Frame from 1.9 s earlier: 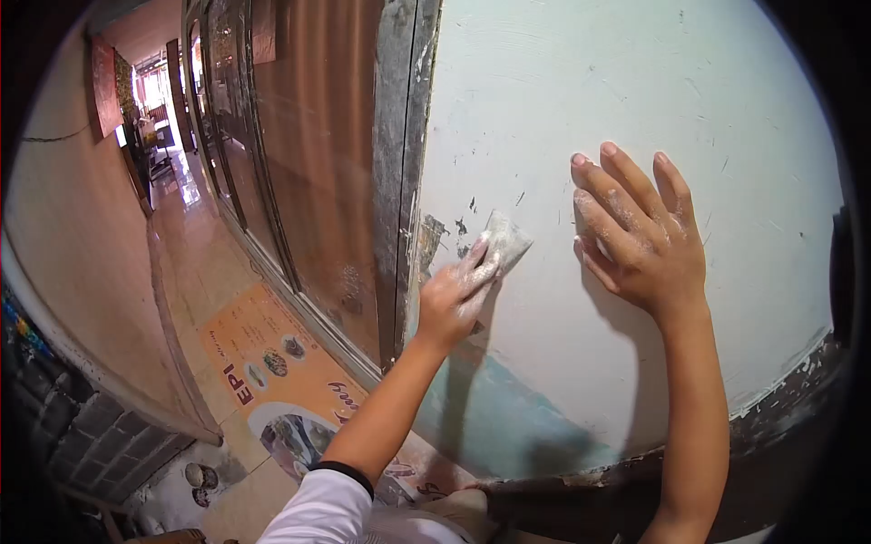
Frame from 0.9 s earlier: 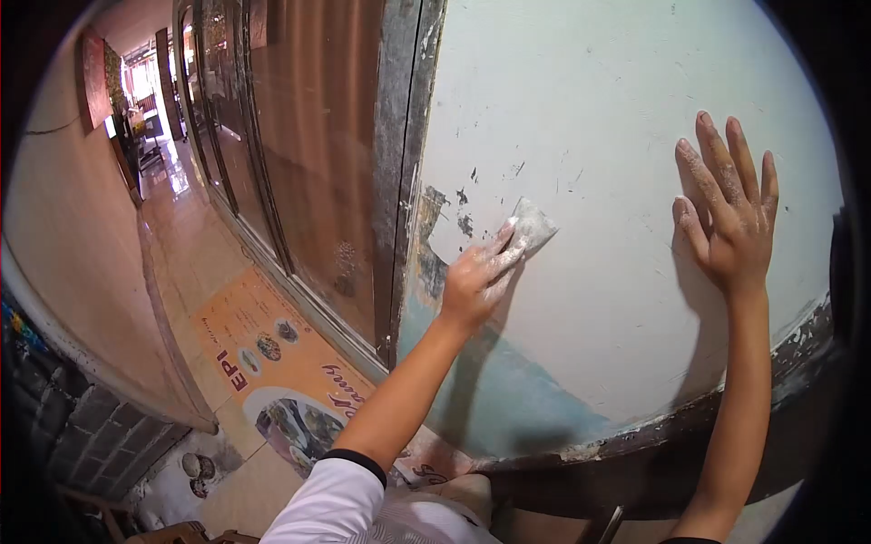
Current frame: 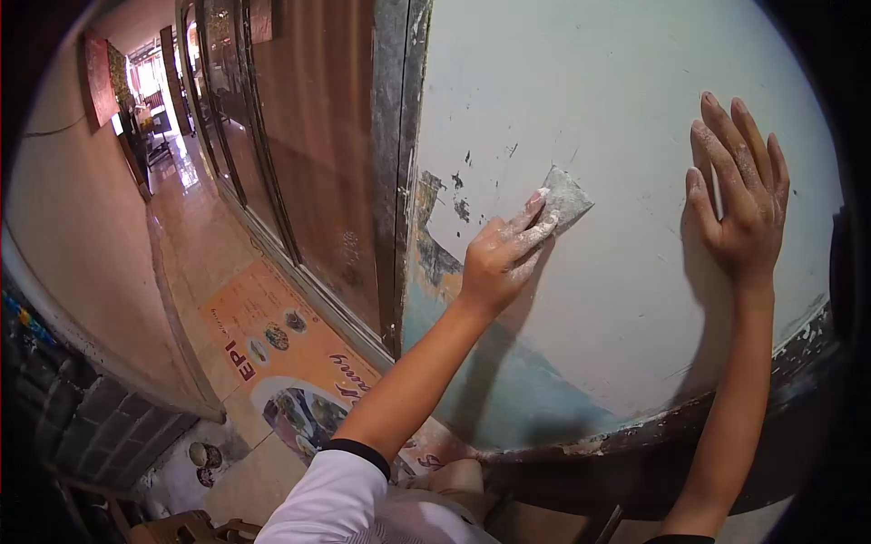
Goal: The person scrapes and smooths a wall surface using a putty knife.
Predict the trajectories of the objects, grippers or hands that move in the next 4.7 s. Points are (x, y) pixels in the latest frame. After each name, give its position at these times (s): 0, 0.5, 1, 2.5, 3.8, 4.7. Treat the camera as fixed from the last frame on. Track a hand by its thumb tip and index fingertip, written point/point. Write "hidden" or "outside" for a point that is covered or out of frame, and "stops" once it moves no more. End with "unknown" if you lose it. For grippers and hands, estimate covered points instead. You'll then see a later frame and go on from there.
putty knife with yellow handle: (543, 218) (552, 231) (566, 225) (562, 234) (537, 286) (540, 275)
left hand: (539, 248)/(548, 226) (547, 259)/(556, 236) (555, 253)/(570, 231) (553, 263)/(565, 239) (536, 305)/(531, 283) (520, 316)/(547, 281)
right hand: (709, 173)/(695, 130) (711, 173)/(700, 138) (713, 173)/(703, 143) (713, 174)/(706, 146) (717, 173)/(711, 150) (718, 174)/(714, 151)

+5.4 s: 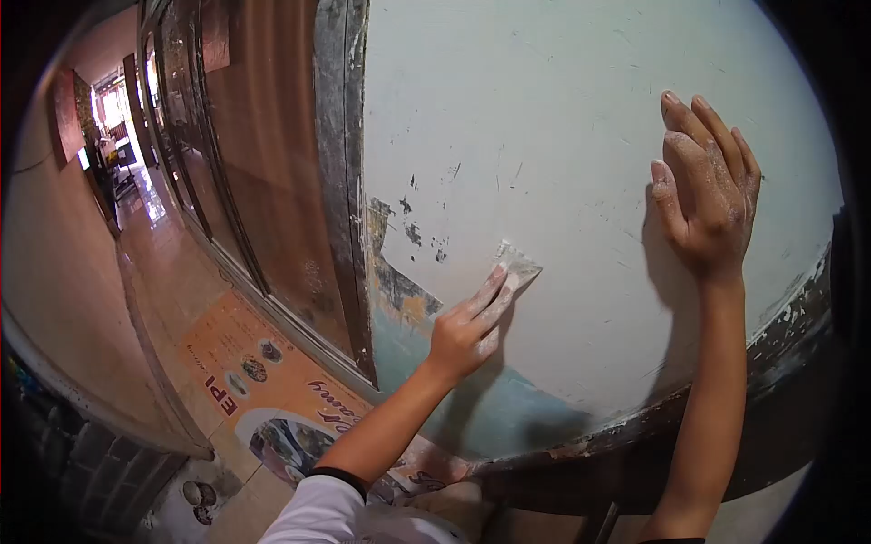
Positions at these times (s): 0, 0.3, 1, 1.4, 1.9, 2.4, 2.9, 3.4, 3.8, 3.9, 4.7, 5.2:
putty knife with yellow handle: (502, 284) (493, 289) (501, 253) (496, 276) (493, 279) (506, 263) (502, 260) (494, 259) (487, 270) (489, 263) (484, 295) (492, 275)
left hand: (486, 316)/(509, 288) (481, 317)/(503, 290) (485, 292)/(506, 257) (480, 314)/(500, 283) (481, 309)/(500, 281) (494, 302)/(516, 268) (487, 296)/(507, 266) (490, 288)/(505, 257) (484, 308)/(496, 277) (488, 301)/(501, 267) (486, 324)/(494, 297) (480, 305)/(494, 280)

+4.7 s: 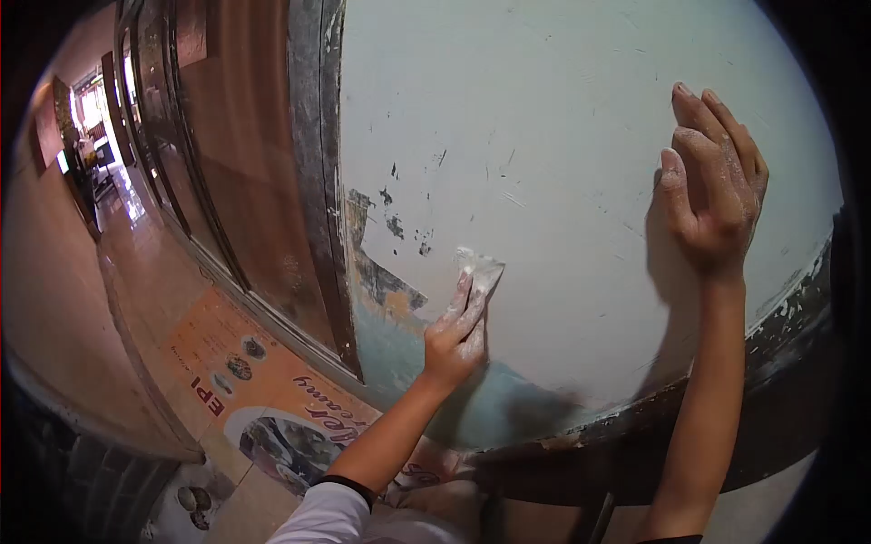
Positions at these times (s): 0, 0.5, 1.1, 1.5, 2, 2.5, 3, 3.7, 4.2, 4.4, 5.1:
putty knife with yellow handle: (471, 288) (480, 268) (504, 255) (506, 254) (461, 286) (451, 306) (455, 292) (468, 275) (484, 243) (471, 259) (505, 196)
left hand: (474, 319)/(482, 290) (468, 299)/(482, 274) (486, 295)/(506, 266) (493, 291)/(513, 259) (451, 317)/(464, 292) (441, 338)/(457, 307) (447, 321)/(462, 291) (451, 308)/(476, 277) (464, 299)/(494, 251) (454, 301)/(481, 258) (478, 257)/(511, 207)

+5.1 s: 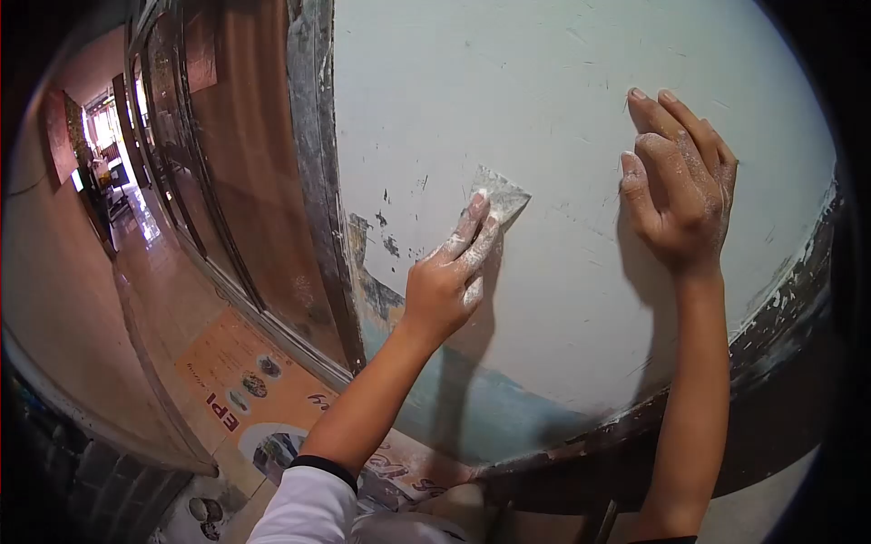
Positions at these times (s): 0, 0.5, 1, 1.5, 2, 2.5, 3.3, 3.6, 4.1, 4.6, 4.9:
putty knife with yellow handle: (486, 214) (484, 195) (448, 208) (447, 221) (581, 174) (751, 133) hidden hidden hidden hidden hidden
left hand: (465, 271)/(491, 223) (460, 253)/(490, 201) (435, 250)/(453, 209) (447, 217)/(413, 190) (475, 171)/(468, 125) (537, 18)/outside (544, 3)/outside (537, 0)/outside stops
right hand: (638, 158)/(643, 158) (642, 157)/(647, 159) (626, 150)/(617, 90) (555, 241)/(564, 228) (595, 223)/(588, 131) (739, 161)/(756, 101) unknown

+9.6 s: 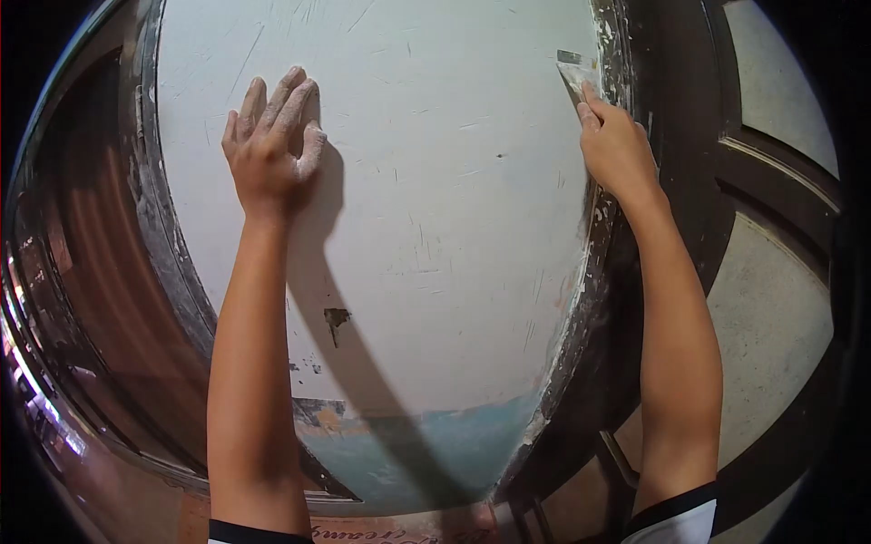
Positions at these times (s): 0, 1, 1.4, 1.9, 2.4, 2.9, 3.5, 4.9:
right hand: (584, 112)/(584, 94) (587, 111)/(587, 95) (585, 100)/(583, 85) (576, 96)/(584, 78) (575, 99)/(578, 77) (574, 93)/(576, 72) stops

